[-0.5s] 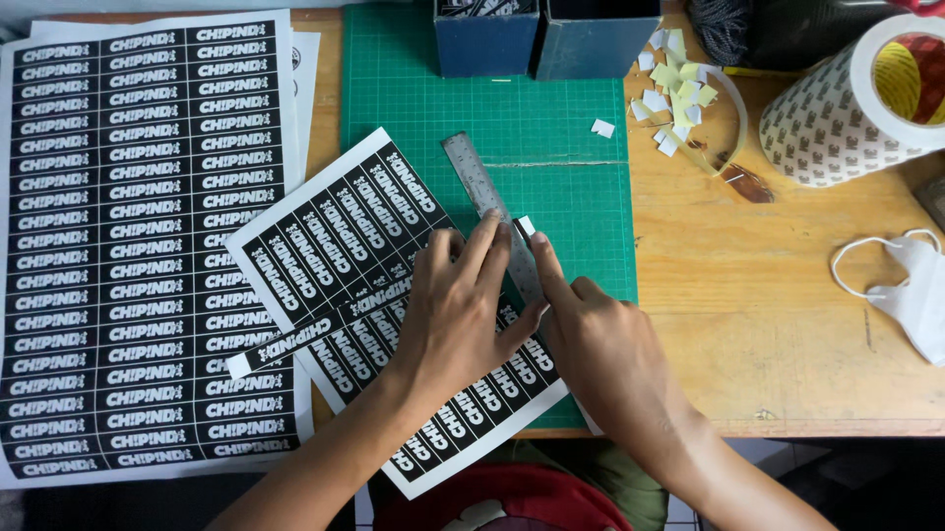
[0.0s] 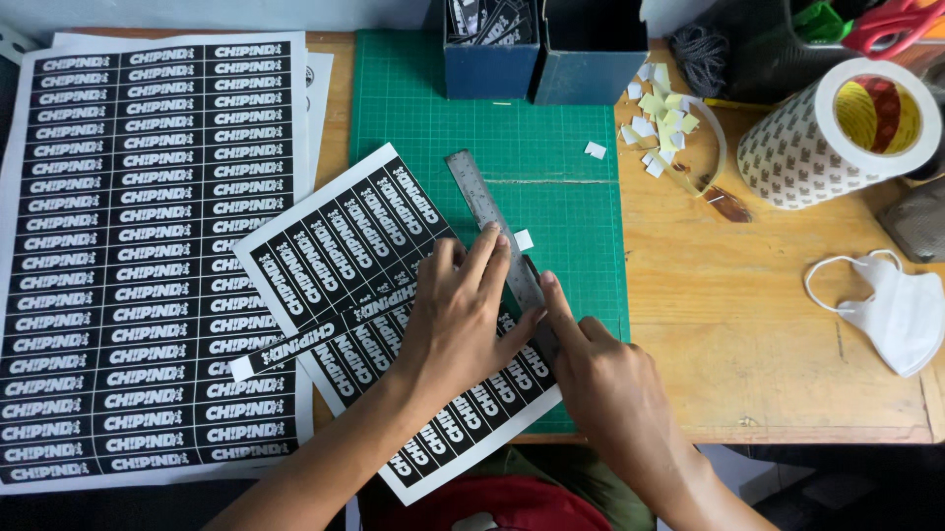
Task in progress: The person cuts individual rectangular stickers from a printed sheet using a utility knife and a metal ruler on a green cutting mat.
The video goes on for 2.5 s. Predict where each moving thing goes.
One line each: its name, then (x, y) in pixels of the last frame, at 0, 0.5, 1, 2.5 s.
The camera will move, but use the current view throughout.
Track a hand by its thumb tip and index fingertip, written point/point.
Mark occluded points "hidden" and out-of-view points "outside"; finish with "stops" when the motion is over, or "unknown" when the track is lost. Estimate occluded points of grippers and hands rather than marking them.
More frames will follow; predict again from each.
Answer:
red utility knife: (564, 327) (597, 189) (611, 207) (611, 207)
metal ruler: (527, 292) (533, 308) (542, 316) (526, 305)
left hand: (546, 306)/(506, 239) (519, 281)/(495, 268) (510, 278)/(505, 257) (479, 280)/(478, 256)
right hand: (564, 348)/(547, 282) (596, 218)/(574, 174) (525, 248)/(539, 238) (489, 296)/(509, 219)

